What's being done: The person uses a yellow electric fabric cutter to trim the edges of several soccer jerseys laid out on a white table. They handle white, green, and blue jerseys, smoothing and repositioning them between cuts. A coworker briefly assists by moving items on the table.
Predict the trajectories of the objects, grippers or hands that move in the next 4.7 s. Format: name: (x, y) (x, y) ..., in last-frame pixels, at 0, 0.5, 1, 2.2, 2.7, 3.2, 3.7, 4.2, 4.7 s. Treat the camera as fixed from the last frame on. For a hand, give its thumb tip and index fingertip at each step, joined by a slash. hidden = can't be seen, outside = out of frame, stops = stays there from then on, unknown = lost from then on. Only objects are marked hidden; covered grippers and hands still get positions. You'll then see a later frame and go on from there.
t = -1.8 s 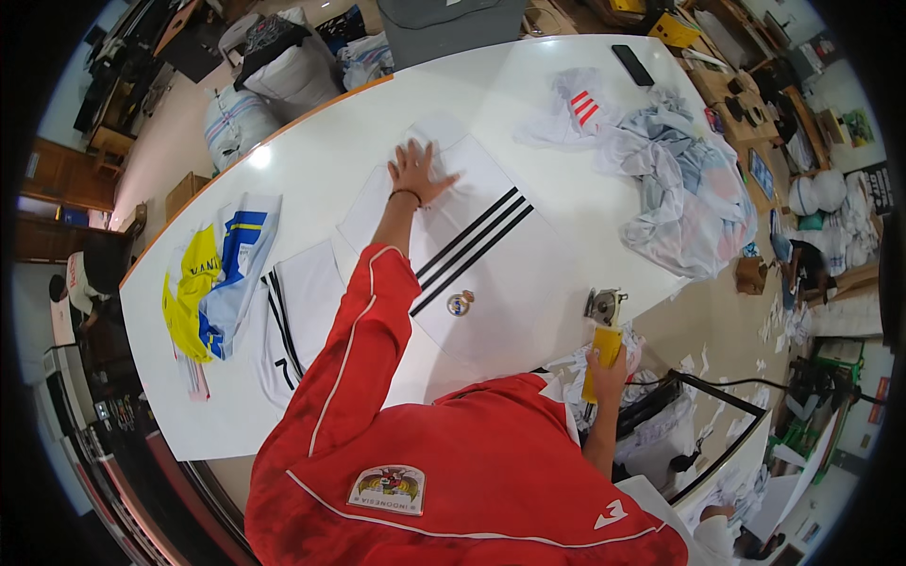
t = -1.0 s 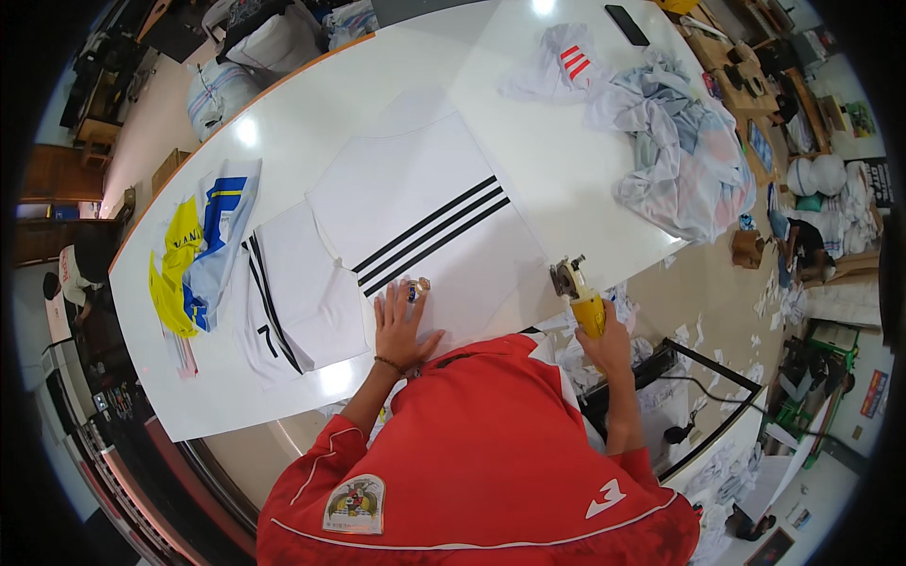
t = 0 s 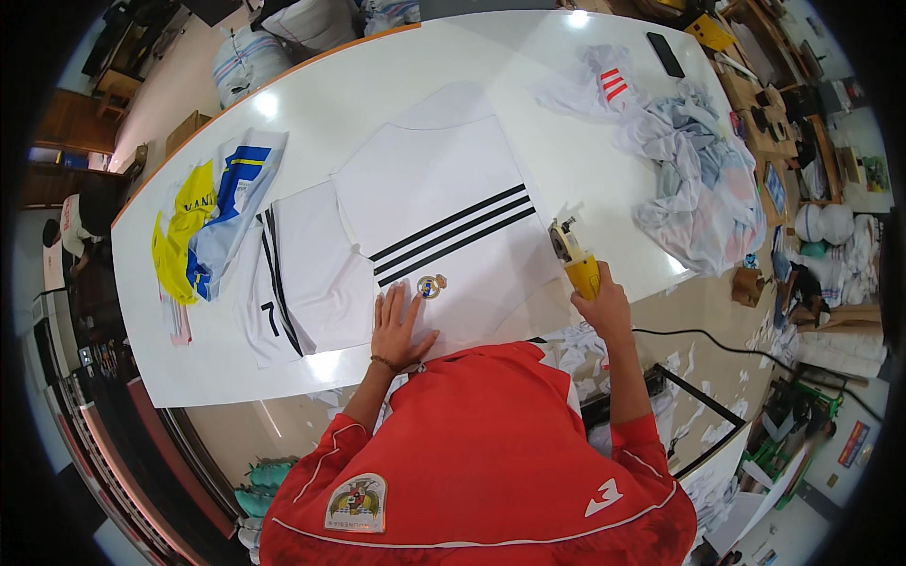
yellow electric fabric cutter: (579, 267) (562, 221) (548, 177) (595, 269) (616, 337) (610, 336) (595, 344) (592, 333) (584, 298)
white jersey panel with black stripes and crest: (450, 236) (449, 234) (450, 237) (428, 243) (495, 238) (469, 237) (466, 241) stops
left hand: (433, 334)/(420, 295) (435, 331)/(418, 294) (436, 332)/(419, 297) (469, 208)/(442, 175) (509, 275)/(492, 220) (424, 300)/(415, 240) (401, 323)/(387, 275) stops
right hand: (577, 294)/(595, 266) (561, 251)/(579, 225) (547, 206)/(566, 183) (582, 286)/(596, 273) (601, 353)/(621, 338) (605, 361)/(625, 334) (588, 367)/(610, 341) (584, 354)/(607, 332) (575, 322)/(599, 305)

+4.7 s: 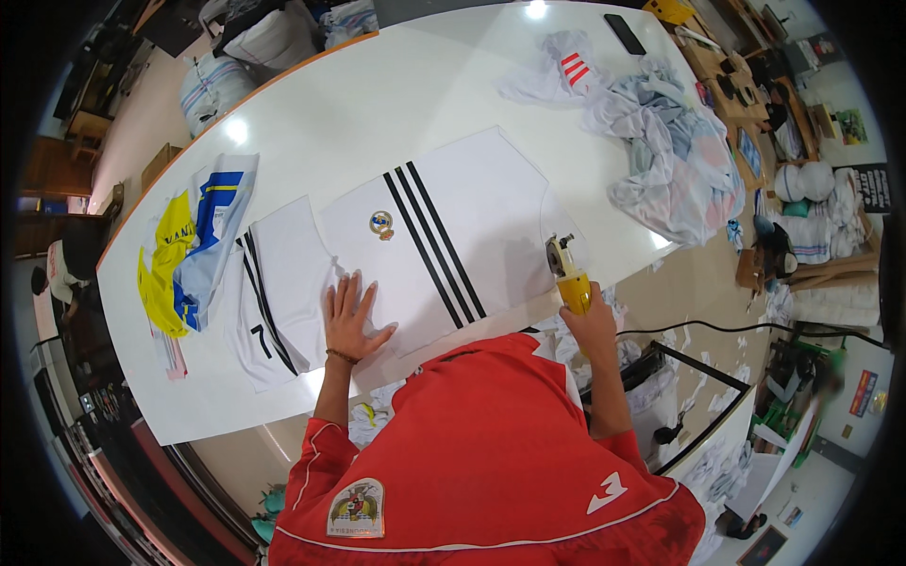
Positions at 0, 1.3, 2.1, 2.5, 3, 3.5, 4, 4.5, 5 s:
yellow electric fabric cutter: (571, 283) (580, 249) (567, 209) (547, 180) (530, 157) (544, 152) (626, 204) (609, 214) (575, 175)
white jersey panel with black stripes and crest: (442, 242) (426, 251) (425, 252) (426, 254) (426, 254) (424, 250) (401, 232) (402, 243) (405, 245)
white fabric offcut: hidden (550, 250) (550, 250) (550, 250) (550, 250) (550, 250) (550, 250) (571, 337) hidden
left hand: (391, 326)/(373, 285) (371, 327)/(341, 272) (387, 313)/(360, 277) (383, 310)/(357, 275) (381, 308)/(356, 276) (396, 289)/(359, 254) (507, 217)/(479, 167) (557, 362)/(569, 349) (398, 270)/(363, 244)
right hand: (564, 308)/(586, 288) (573, 270)/(593, 255) (567, 234)/(588, 216) (550, 204)/(567, 181) (533, 183)/(551, 160) (541, 171)/(555, 160) (615, 223)/(623, 214) (599, 231)/(608, 224) (572, 182)/(584, 181)

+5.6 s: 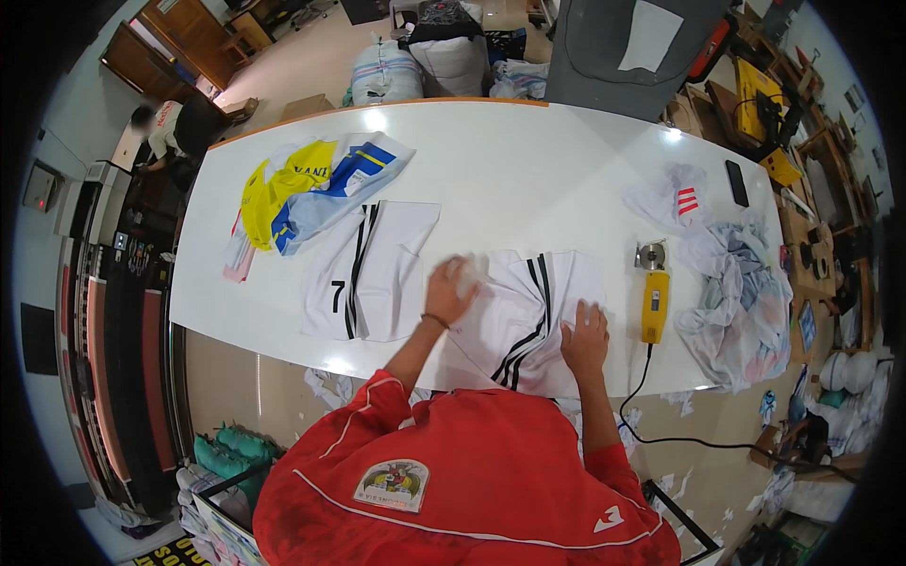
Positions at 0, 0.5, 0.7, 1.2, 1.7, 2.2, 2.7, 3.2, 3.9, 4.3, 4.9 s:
yellow electric fabric cutter: (654, 291) (654, 291) (654, 291) (654, 291) (654, 291) (666, 283) (725, 264) stops
white jersey panel with black stripes and crest: (527, 314) (547, 324) (546, 329) (525, 302) (506, 304) (594, 110) (624, 147) stops
white panel with black stripes and number 7: (368, 270) (413, 248) (431, 241) (451, 273) (490, 301) (584, 108) (617, 131) stops
white and green jersey fabric with red stripes: (711, 311) (711, 311) (711, 311) (711, 311) (711, 311) (711, 311) (711, 311) (731, 303) (619, 241) (550, 221) (520, 257)
left hand: (476, 286)/(466, 259) (532, 224)/(511, 208) (509, 234)/(497, 213) (468, 308)/(467, 293) (497, 293)/(517, 270) (577, 116)/(579, 81) (536, 262)/(531, 251) (583, 259)/(579, 235) (556, 191)/(573, 169) (471, 196)/(496, 132) (475, 192)/(456, 191)
right hand: (563, 325)/(583, 300) (578, 357)/(601, 348) (578, 363)/(605, 350) (488, 335)/(510, 291) (508, 304)/(510, 275) (649, 326)/(654, 314) (733, 309)/(743, 313) (693, 246)/(702, 231) (662, 304)/(679, 270) (628, 287)/(628, 263) (713, 254)/(712, 252)

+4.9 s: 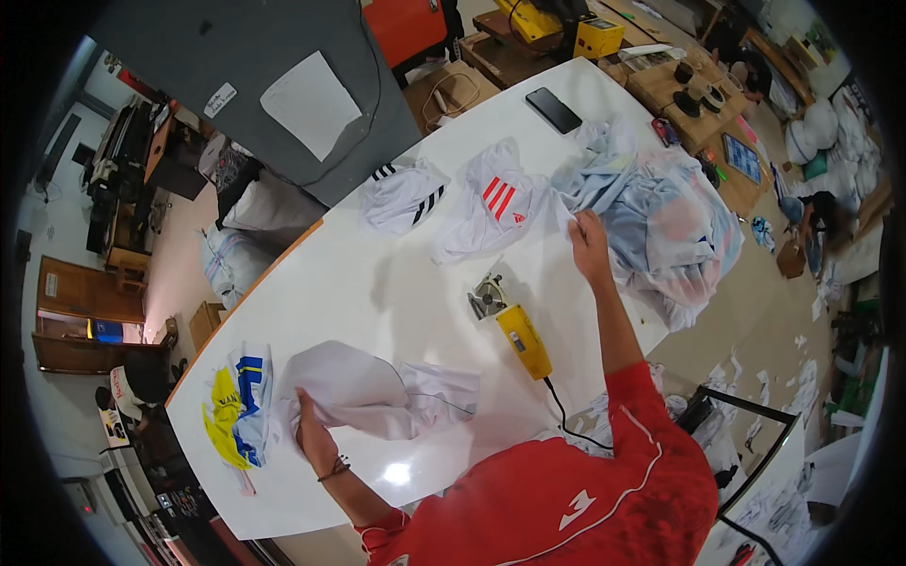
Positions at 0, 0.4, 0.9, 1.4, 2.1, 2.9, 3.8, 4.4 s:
white and green jersey fabric with red stripes: (375, 393) (407, 396) stops
blue, green and yellow jersey fabric: (595, 191) (527, 248) (623, 217) (370, 367) (269, 498) (334, 484) (283, 536) (219, 461)
left hand: (298, 390)/(296, 385) (372, 386)/(356, 383) (419, 362)/(407, 344) (461, 370)/(450, 323) (261, 484)/(254, 474) (401, 502)/(398, 488) (194, 481)/(194, 469) (124, 470)/(126, 462)
right hand: (569, 222)/(568, 217) (562, 286)/(546, 282) (703, 180)/(686, 151) (595, 552)/(365, 446) (405, 416)/(401, 402) (408, 479)/(402, 481) (437, 461)/(425, 425) (450, 159)/(433, 141)

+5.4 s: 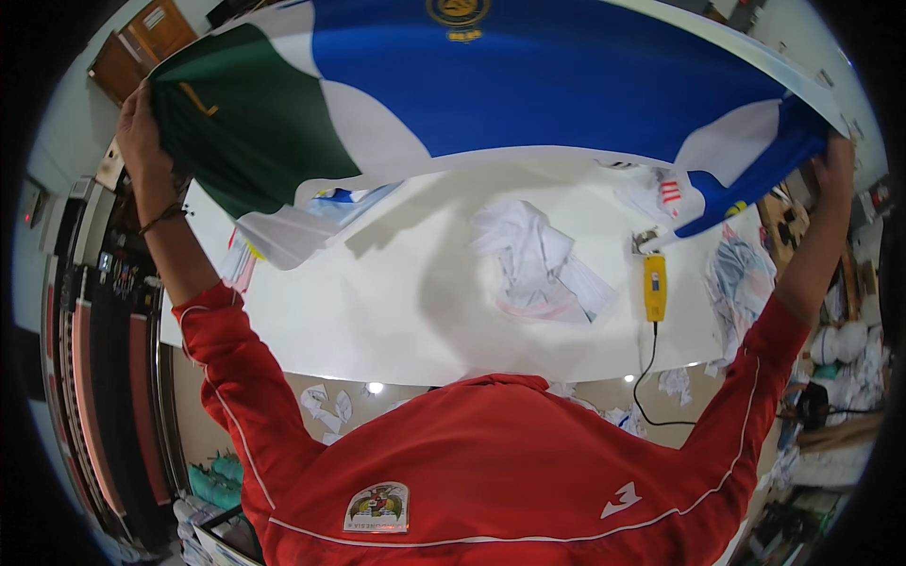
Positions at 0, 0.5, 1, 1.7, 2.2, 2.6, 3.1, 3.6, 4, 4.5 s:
white and green jersey fabric with red stripes: (538, 263) (538, 263) (538, 263) (532, 255) (538, 300) (536, 302) (533, 290) (550, 282) (530, 254) (512, 180)
blue, green and yellow jersey fabric: (488, 92) (499, 205) (492, 252) (432, 298) (417, 298) stops
left hand: (146, 84)/(156, 82) (227, 23)/(241, 24) (492, 238)/(488, 210) (423, 280)/(414, 265) (558, 301)/(569, 294) (526, 259)/(542, 254) (536, 236)/(552, 220) (522, 222)/(537, 213) (392, 125)/(402, 128) outside
right hand: (829, 105)/(817, 97) (723, 68)/(707, 50) (517, 211)/(475, 178) (573, 292)/(577, 287) (572, 304)/(577, 298) (590, 295)/(587, 296) (592, 280)/(600, 284) (620, 253)/(628, 264) (670, 215)/(672, 214) (770, 205)/(759, 196)

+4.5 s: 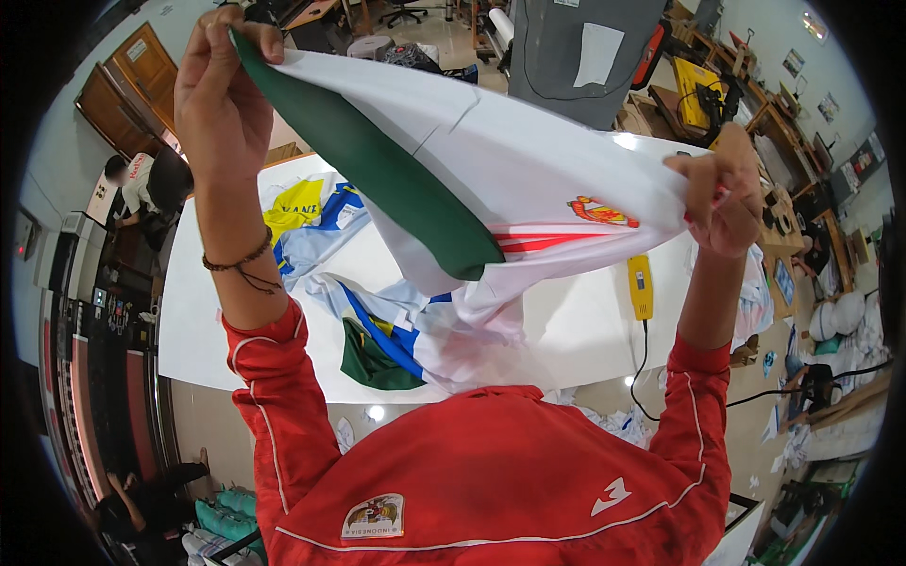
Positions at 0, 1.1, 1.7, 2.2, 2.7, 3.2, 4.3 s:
white and green jersey fabric with red stripes: (474, 191) (423, 125) (389, 262) (456, 228) (570, 210) (501, 227) (500, 135)
left hand: (221, 28)/(240, 22) (141, 54)/(145, 28) (99, 124)/(104, 123) (528, 125)/(560, 95) (559, 257)/(550, 236) (361, 209)/(371, 178) (174, 246)/(169, 223)
right hand: (729, 182)/(717, 176) (710, 113)/(708, 100) (581, 269)/(574, 251) (477, 249)/(458, 239) (589, 164)/(599, 146) (654, 206)/(646, 184) (745, 134)/(745, 119)

